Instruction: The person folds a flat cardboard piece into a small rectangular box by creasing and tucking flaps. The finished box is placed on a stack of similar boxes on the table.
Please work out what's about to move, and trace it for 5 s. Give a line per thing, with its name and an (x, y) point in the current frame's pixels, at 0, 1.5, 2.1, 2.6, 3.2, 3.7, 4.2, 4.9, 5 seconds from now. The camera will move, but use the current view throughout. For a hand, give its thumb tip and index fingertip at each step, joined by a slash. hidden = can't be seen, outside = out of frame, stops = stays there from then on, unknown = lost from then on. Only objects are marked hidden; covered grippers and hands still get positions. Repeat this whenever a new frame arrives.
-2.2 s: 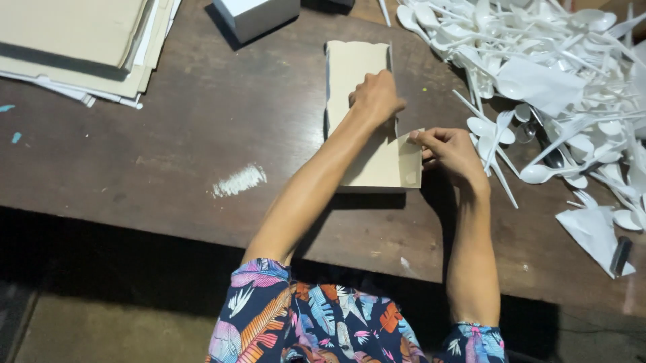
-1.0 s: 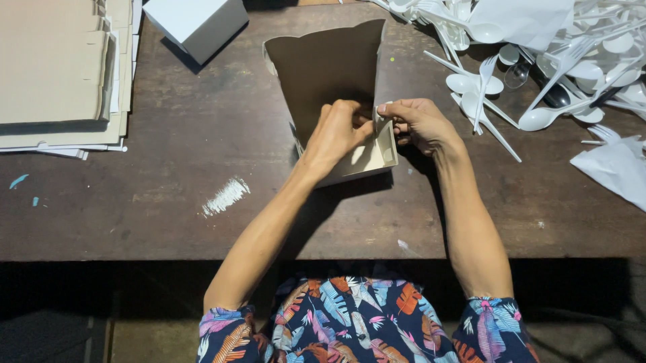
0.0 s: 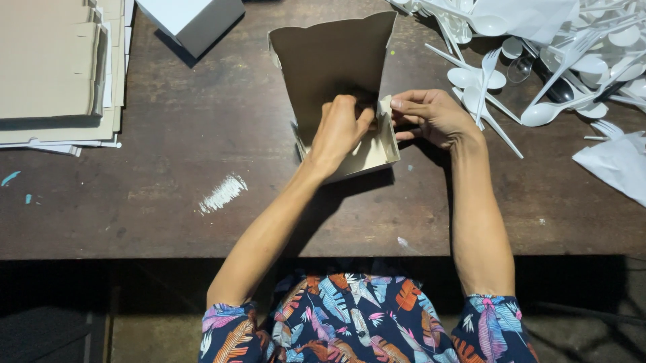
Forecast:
white cardboard box with scalloped lid: (339, 107) (339, 123) (351, 127) (351, 124) (348, 121) (349, 128) (347, 124) stops
left hand: (372, 112)/(364, 119) (286, 138)/(284, 141) (296, 136)/(303, 143) (301, 133)/(309, 147) (304, 133)/(312, 146) (308, 140)/(306, 150) (290, 128)/(305, 139) (324, 147)/(310, 118) (320, 144)/(309, 117)
right hand: (393, 105)/(388, 104) (300, 147)/(311, 142) (342, 145)/(351, 148) (323, 137)/(322, 136) (323, 135)/(323, 134) (322, 136)/(319, 136) (316, 136)/(319, 137) (316, 134)/(312, 135) (316, 133)/(313, 132)

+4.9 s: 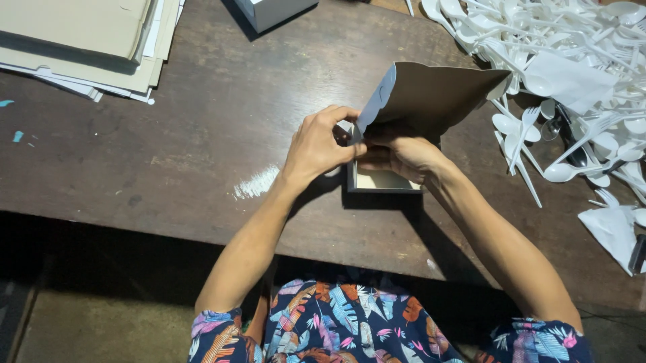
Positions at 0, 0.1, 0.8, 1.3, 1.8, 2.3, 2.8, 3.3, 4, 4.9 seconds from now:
white cardboard box with scalloped lid: (402, 131) (402, 131) (402, 136) (405, 138) (410, 134) (412, 136) (410, 137) (405, 139) (401, 116) (424, 135)
left hand: (374, 149)/(364, 118) (372, 146)/(365, 117) (360, 138)/(362, 98) (361, 121)/(361, 89) (503, 120)/(495, 101) (459, 129)/(461, 121) (455, 129)/(462, 122) (452, 128)/(456, 122) (443, 126)/(448, 120) (398, 103)/(392, 73)
right hand: (365, 135)/(354, 135) (366, 133)/(355, 132) (417, 162)/(418, 155) (461, 118)/(503, 101) (453, 123)/(469, 115) (456, 124)/(456, 112) (454, 127)/(458, 113) (452, 127)/(466, 113) (442, 132)/(457, 119) (509, 110)/(537, 112)

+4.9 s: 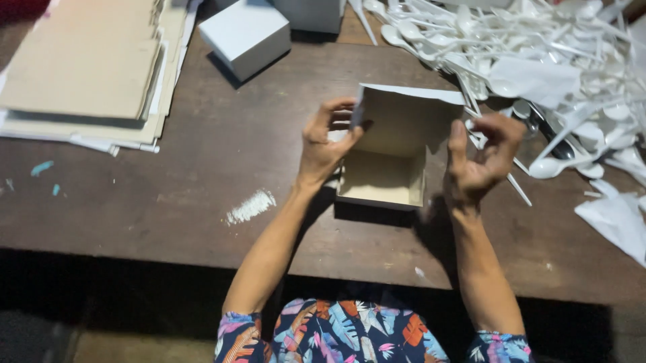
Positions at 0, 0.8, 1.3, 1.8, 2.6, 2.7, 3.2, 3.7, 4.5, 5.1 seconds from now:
white cardboard box with scalloped lid: (392, 149) (370, 150) (384, 146) (385, 148) (388, 145) (391, 145) (394, 147) (395, 147) (385, 144) (403, 148)
left hand: (365, 125)/(353, 101) (361, 121)/(364, 107) (356, 114)/(355, 105) (357, 116)/(358, 110) (355, 119)/(363, 111) (357, 119)/(364, 109) (369, 130)/(366, 112) (366, 131)/(366, 120) (361, 127)/(356, 105) (359, 130)/(354, 94)
right hand: (459, 118)/(482, 117) (389, 89)/(392, 89) (367, 124)/(369, 121) (368, 121)/(368, 118) (367, 122)/(373, 112) (382, 120)/(380, 115) (377, 125)/(383, 125) (387, 121)/(388, 123) (379, 148)/(379, 135) (442, 132)/(450, 116)

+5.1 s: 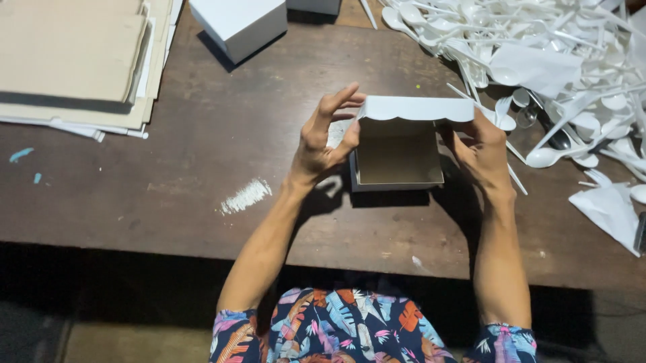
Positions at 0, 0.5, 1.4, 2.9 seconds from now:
white cardboard box with scalloped lid: (404, 143) (398, 151) (388, 149) (340, 83)
left hand: (359, 123)/(354, 84) (348, 158)/(362, 140) (372, 193)/(371, 134) (336, 143)/(285, 71)
right hand: (443, 126)/(452, 109) (442, 150)/(439, 128) (424, 181)/(433, 125) (373, 80)/(381, 53)

